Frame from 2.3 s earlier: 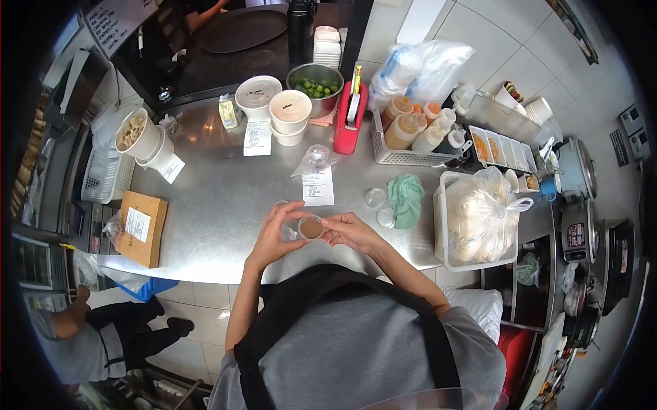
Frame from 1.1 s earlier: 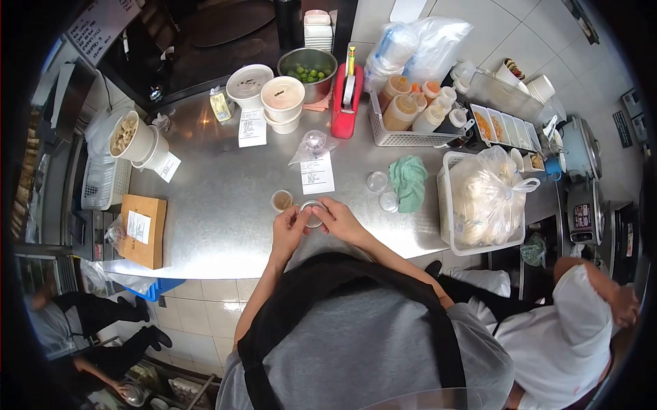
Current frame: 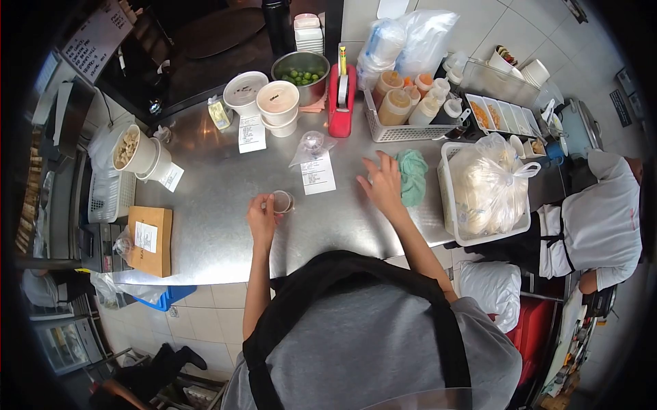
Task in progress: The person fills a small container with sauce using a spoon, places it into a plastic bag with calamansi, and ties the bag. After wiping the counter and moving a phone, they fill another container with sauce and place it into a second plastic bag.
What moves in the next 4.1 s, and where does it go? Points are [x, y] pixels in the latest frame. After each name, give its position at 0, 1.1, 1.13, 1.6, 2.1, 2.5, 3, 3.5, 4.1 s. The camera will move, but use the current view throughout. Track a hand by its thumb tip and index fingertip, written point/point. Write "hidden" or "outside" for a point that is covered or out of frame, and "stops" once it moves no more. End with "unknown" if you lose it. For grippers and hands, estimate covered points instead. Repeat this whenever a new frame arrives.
small clear cup for dark sauce: hidden [320, 194] [318, 195] [300, 204] [313, 208] [363, 177] [451, 93] [457, 93] [461, 94]
left hand: [272, 195]/[273, 198] [323, 208]/[314, 184] [322, 208]/[312, 184] [296, 212]/[296, 195] [301, 207]/[315, 191] [366, 188]/[368, 157] [472, 103]/[464, 82] [476, 104]/[465, 83] [477, 104]/[464, 74]
right hand: [364, 176]/[368, 157] [350, 191]/[353, 173] [353, 189]/[358, 171] [409, 172]/[414, 168] [405, 174]/[412, 176] [472, 117]/[471, 117] [471, 117]/[469, 113] [467, 116]/[464, 110] [476, 113]/[473, 109]

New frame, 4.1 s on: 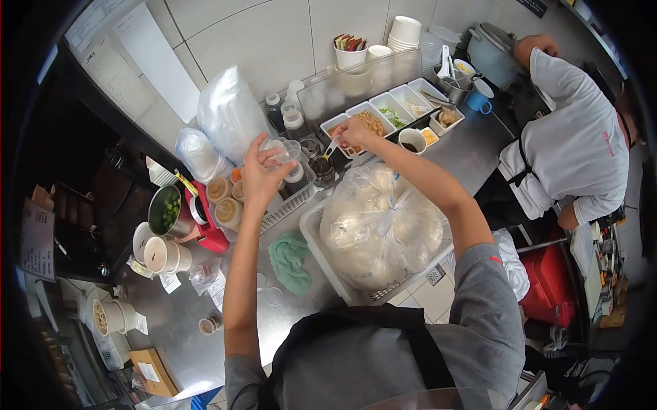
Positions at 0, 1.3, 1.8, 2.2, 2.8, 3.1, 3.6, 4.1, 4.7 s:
small clear cup for dark sauce: [284, 154] [298, 145] [300, 151] [302, 151] [297, 149] [294, 151] [302, 143] [294, 146] [240, 277]
yellow and white measuring spoon: [330, 150] [312, 117] [322, 154] [326, 160] [333, 143] [331, 139] [309, 130] [316, 112] [319, 166]
left hand: [295, 164]/[267, 136] [305, 155]/[267, 118] [305, 163]/[269, 126] [308, 164]/[273, 126] [303, 162]/[268, 122] [298, 162]/[268, 121] [307, 154]/[272, 117] [300, 160]/[259, 123] [245, 295]/[195, 253]
right hand: [338, 142]/[333, 139] [329, 106]/[326, 100] [325, 147]/[322, 144] [330, 156]/[325, 152] [344, 137]/[340, 134] [343, 130]/[340, 127] [319, 116]/[313, 111] [334, 104]/[331, 100] [278, 153]/[281, 147]

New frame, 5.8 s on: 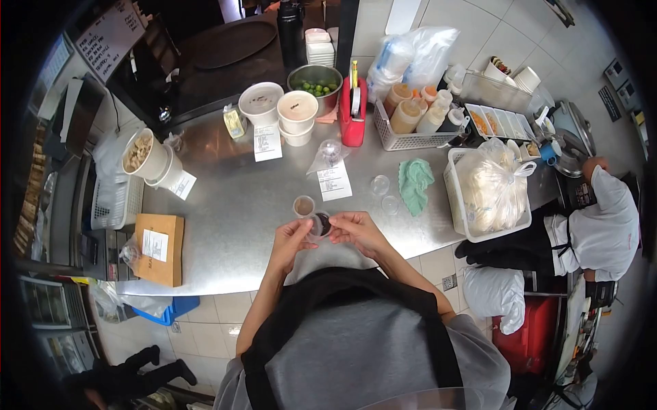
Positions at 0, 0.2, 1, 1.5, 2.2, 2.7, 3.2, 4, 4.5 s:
small clear cup for dark sauce: [321, 224] [319, 226] [309, 209] [303, 205] stops
small clear round lid: [313, 228] [319, 224] [309, 208] [303, 204] stops
small clear plastic bag: hidden hidden hidden hidden [409, 41] [321, 122] [328, 224] [317, 251] [291, 270]
left hand: [308, 220]/[317, 224] [312, 219]/[316, 224] [301, 203]/[305, 206] [295, 199]/[293, 201] [279, 206]/[276, 201] [277, 144]/[301, 131] [310, 206]/[309, 210] [271, 275]/[286, 273] [271, 274]/[274, 288]
right hand: [334, 218]/[329, 225] [332, 218]/[325, 223] [366, 182]/[368, 171] [411, 175]/[412, 174] [407, 20]/[409, 23] [349, 202]/[337, 190] [342, 210]/[334, 208] [344, 230]/[332, 237] [315, 239]/[291, 221]

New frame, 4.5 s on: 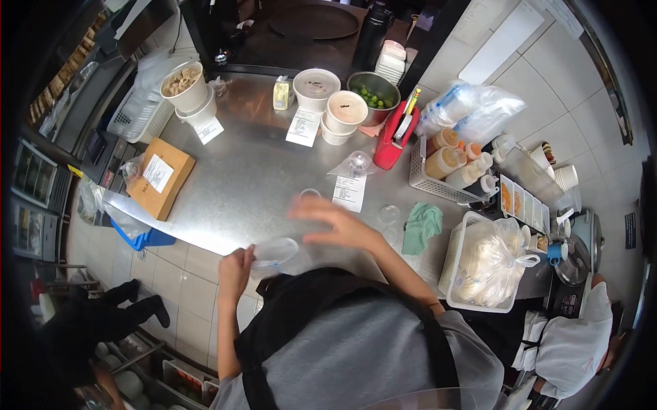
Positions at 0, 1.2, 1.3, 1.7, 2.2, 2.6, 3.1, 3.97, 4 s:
small clear cup for dark sauce: [310, 198] [296, 207] stops
small clear round lid: [310, 197] [296, 206] stops
small clear plastic bag: [273, 256] [293, 209] [297, 212] [298, 211] [298, 211] [298, 211] [298, 211] [290, 212] [290, 212]
red condiment sachet: hidden hidden hidden hidden [556, 166] [550, 159] [541, 92] hidden hidden
left hand: [253, 252]/[250, 265] [290, 222]/[294, 197] [289, 221]/[293, 195] [287, 212]/[294, 192] [303, 197]/[301, 180] [302, 196]/[304, 184] [293, 206]/[282, 194] [273, 214]/[280, 185] [273, 214]/[280, 185]
right hand: [308, 240]/[294, 213] [302, 217]/[301, 210] [301, 214]/[303, 212] [409, 169]/[410, 162] [553, 165]/[552, 165] [553, 160]/[553, 163] [561, 96]/[558, 91] [291, 200]/[286, 201] [291, 200]/[287, 202]

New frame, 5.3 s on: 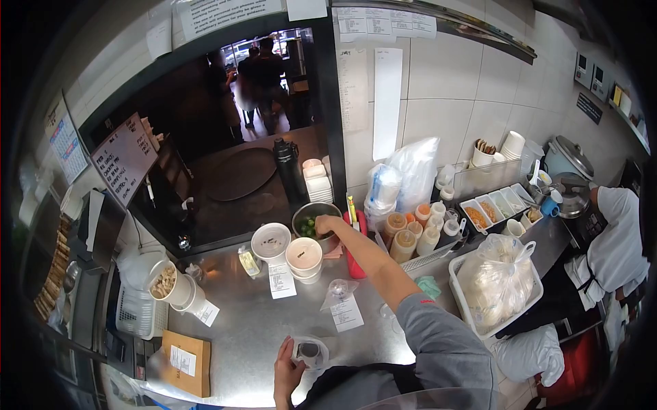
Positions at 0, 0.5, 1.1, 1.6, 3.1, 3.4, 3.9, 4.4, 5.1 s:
small clear plastic bag: [309, 353] [313, 355] [318, 350] [320, 346] stops
left hand: [302, 363]/[294, 340] [307, 365]/[295, 343] [316, 361]/[305, 336] [319, 361]/[312, 336] [316, 351]/[305, 322] stops
right hand: [319, 239]/[319, 233] [318, 238]/[316, 229] [335, 342]/[324, 334] [334, 346]/[329, 343] [324, 228]/[318, 227] [318, 234]/[316, 228] [305, 225]/[309, 221] [308, 227]/[312, 220] [307, 242]/[306, 239]

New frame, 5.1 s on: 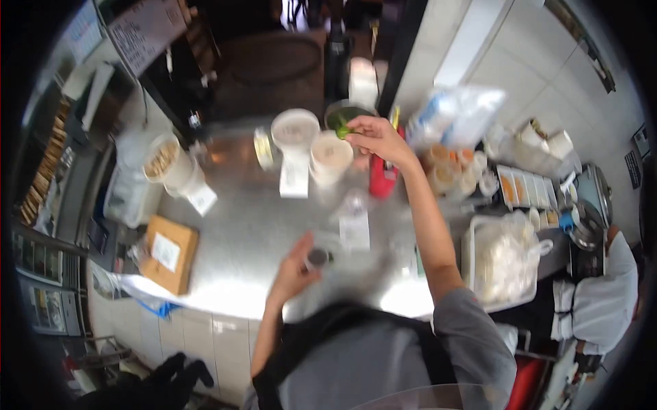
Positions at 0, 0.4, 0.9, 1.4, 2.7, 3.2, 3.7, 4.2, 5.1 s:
small clear plastic bag: [322, 258] [326, 258] [314, 254] [315, 249] [311, 264] [314, 250] [315, 246] [317, 243] [294, 246]
green calamansi: [343, 131] [333, 258] hidden hidden hidden hidden hidden hidden hidden
left hand: [316, 270]/[313, 236] [323, 274]/[322, 239] [316, 283]/[298, 243] [328, 268]/[316, 245] [325, 264]/[317, 247] [325, 267]/[317, 248] [327, 267]/[318, 248] [330, 267]/[320, 242] [318, 251]/[308, 244]
right hand: [348, 139]/[346, 134] [337, 254]/[338, 252] [334, 243]/[321, 235] [391, 224]/[394, 211] [305, 248]/[288, 240] [303, 241]/[296, 230] [323, 282]/[324, 267] [336, 264]/[331, 229] [285, 259]/[281, 244]

